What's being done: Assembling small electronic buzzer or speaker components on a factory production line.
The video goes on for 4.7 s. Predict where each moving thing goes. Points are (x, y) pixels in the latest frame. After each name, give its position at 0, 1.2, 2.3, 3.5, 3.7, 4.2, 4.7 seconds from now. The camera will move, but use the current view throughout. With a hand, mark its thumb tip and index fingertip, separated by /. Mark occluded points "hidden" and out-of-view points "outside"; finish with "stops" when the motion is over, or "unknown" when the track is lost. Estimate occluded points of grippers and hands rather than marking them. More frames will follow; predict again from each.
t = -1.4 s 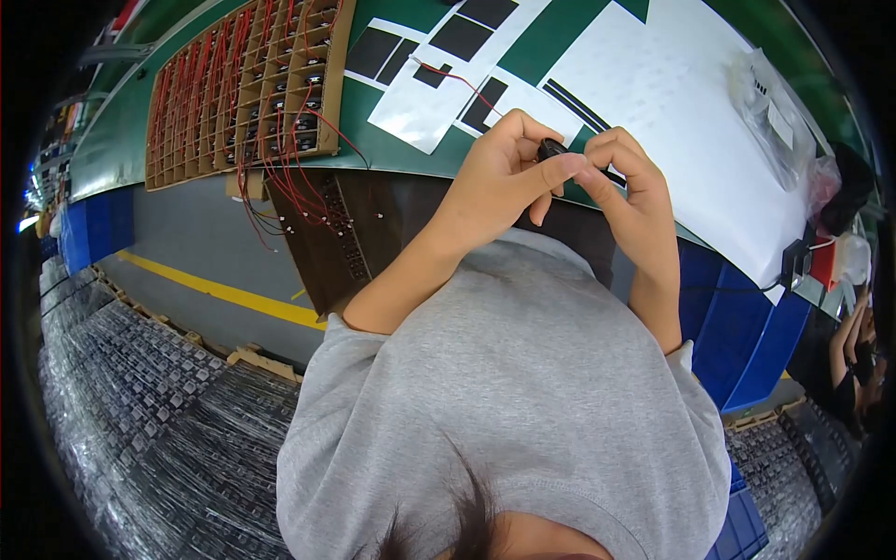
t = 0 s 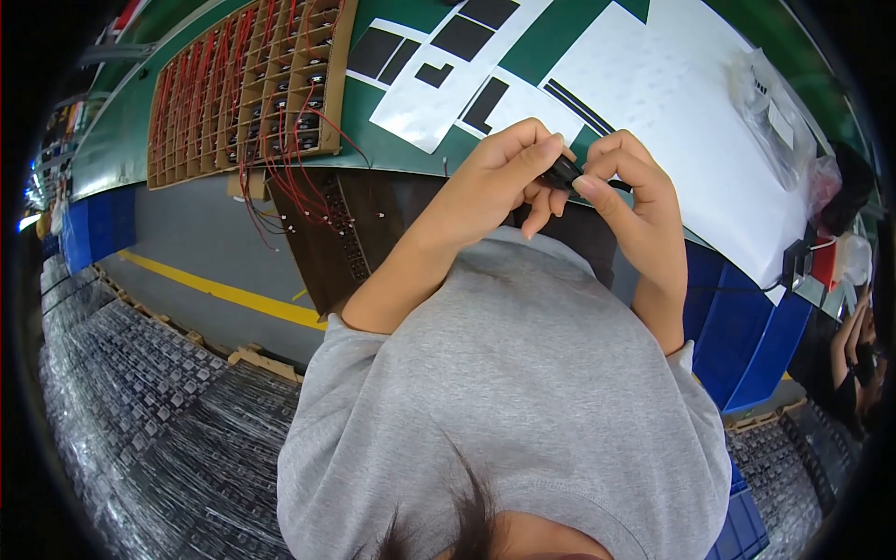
left hand: (554, 134)/(561, 169) (564, 151)/(547, 145) (558, 139)/(550, 155) (571, 155)/(557, 160) (569, 151)/(559, 161) (569, 156)/(559, 156) (559, 147)/(556, 156)

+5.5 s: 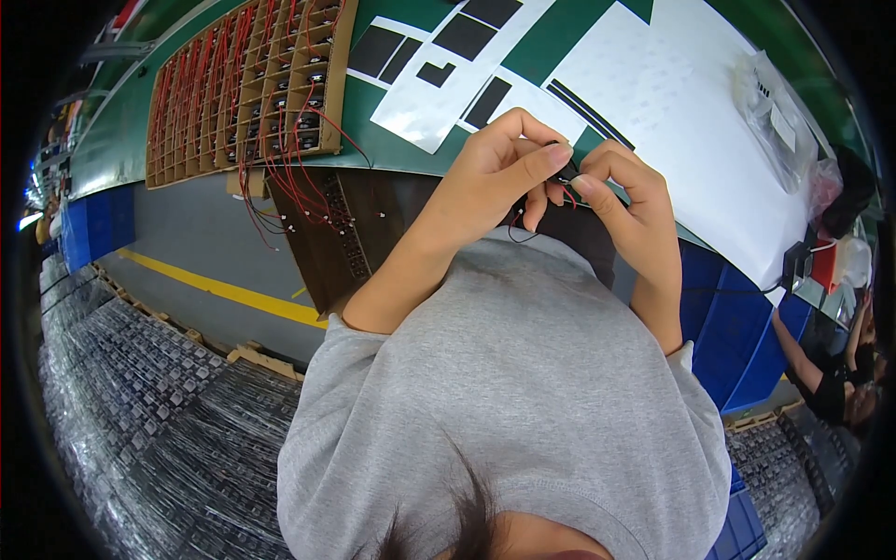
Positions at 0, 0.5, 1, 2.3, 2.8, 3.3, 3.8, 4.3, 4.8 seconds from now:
small black speaker with red wire: (564, 167) (564, 166) (564, 165) (565, 162) (567, 161) (561, 143) (560, 144) (555, 140) (562, 155)
left hand: (561, 148)/(557, 154) (562, 148)/(557, 154) (563, 147)/(558, 151) (558, 137)/(552, 144) (555, 135)/(555, 149) (561, 133)/(546, 118) (548, 123)/(541, 119) (545, 119)/(536, 118) (541, 121)/(550, 138)

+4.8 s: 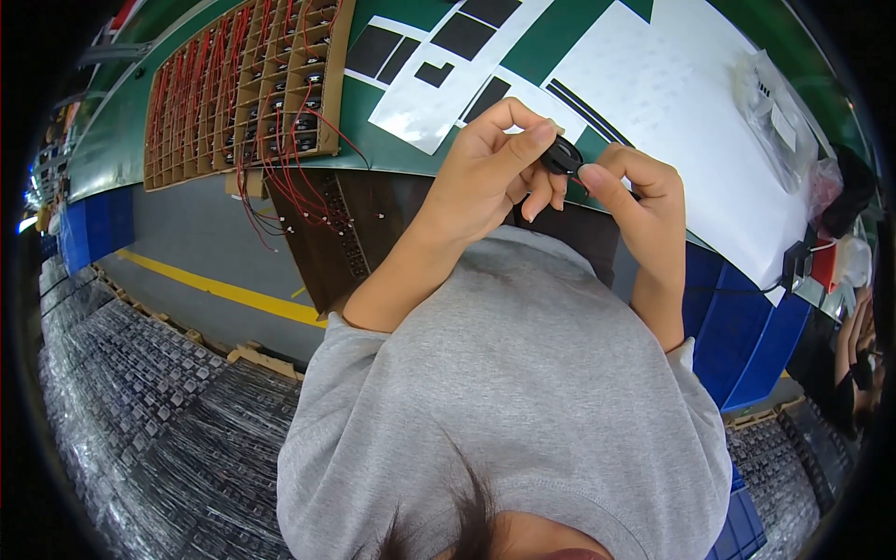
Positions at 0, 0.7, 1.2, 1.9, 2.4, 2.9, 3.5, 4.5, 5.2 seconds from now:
left hand: (541, 124)/(550, 140) (574, 156)/(565, 152) (566, 154)/(551, 155) (573, 184)/(554, 159) (571, 162)/(555, 166) (573, 164)/(557, 170) (562, 148)/(557, 161) (570, 159)/(562, 158) (570, 167)/(548, 148)
right hand: (580, 173)/(598, 194) (573, 176)/(583, 194) (573, 185)/(580, 198) (566, 194)/(583, 201) (569, 192)/(583, 202) (571, 196)/(581, 206) (574, 185)/(580, 195) (573, 181)/(581, 186) (574, 178)/(581, 186)

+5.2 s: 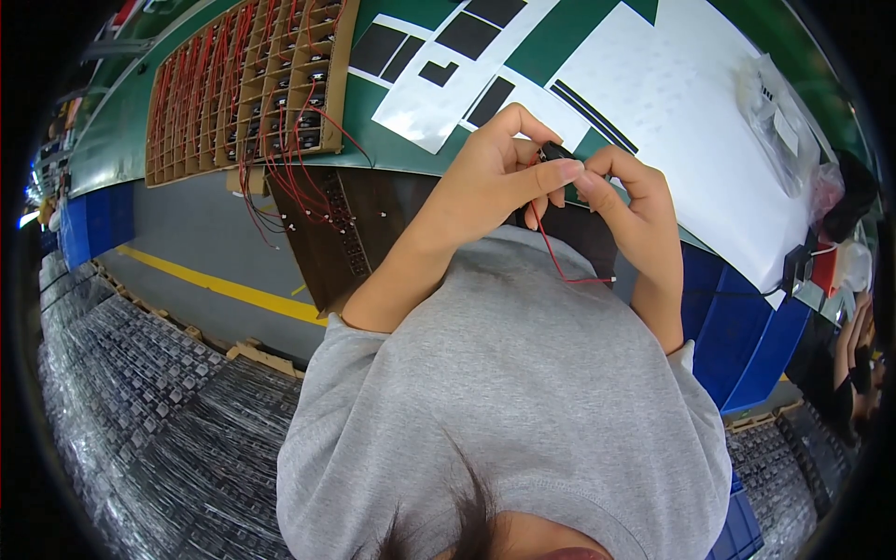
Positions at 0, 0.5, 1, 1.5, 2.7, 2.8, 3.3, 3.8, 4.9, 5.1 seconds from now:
left hand: (573, 168)/(552, 148) (571, 160)/(559, 150) (575, 170)/(562, 154) (575, 168)/(562, 159) (576, 165)/(568, 165) (575, 164)/(568, 165) (574, 174)/(570, 165) (571, 163)/(564, 169) (583, 176)/(570, 175) (583, 171)/(572, 173)

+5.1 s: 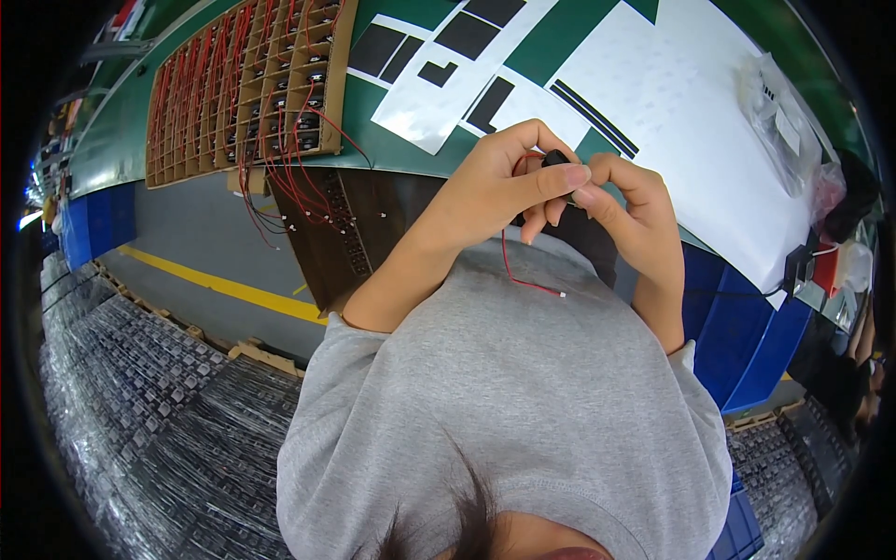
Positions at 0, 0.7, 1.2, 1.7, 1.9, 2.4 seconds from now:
small black speaker with red wire: (559, 168) (560, 165) (561, 172) (564, 172) (565, 170) (580, 185)
left hand: (581, 173)/(571, 174) (569, 157)/(554, 157) (557, 148)/(554, 156) (556, 147)/(555, 157) (564, 156)/(556, 155) (572, 166)/(582, 175)
right hand: (574, 195)/(581, 199) (576, 185)/(584, 190) (575, 186)/(584, 191) (578, 186)/(586, 191) (578, 186)/(586, 191) (581, 206)/(601, 157)

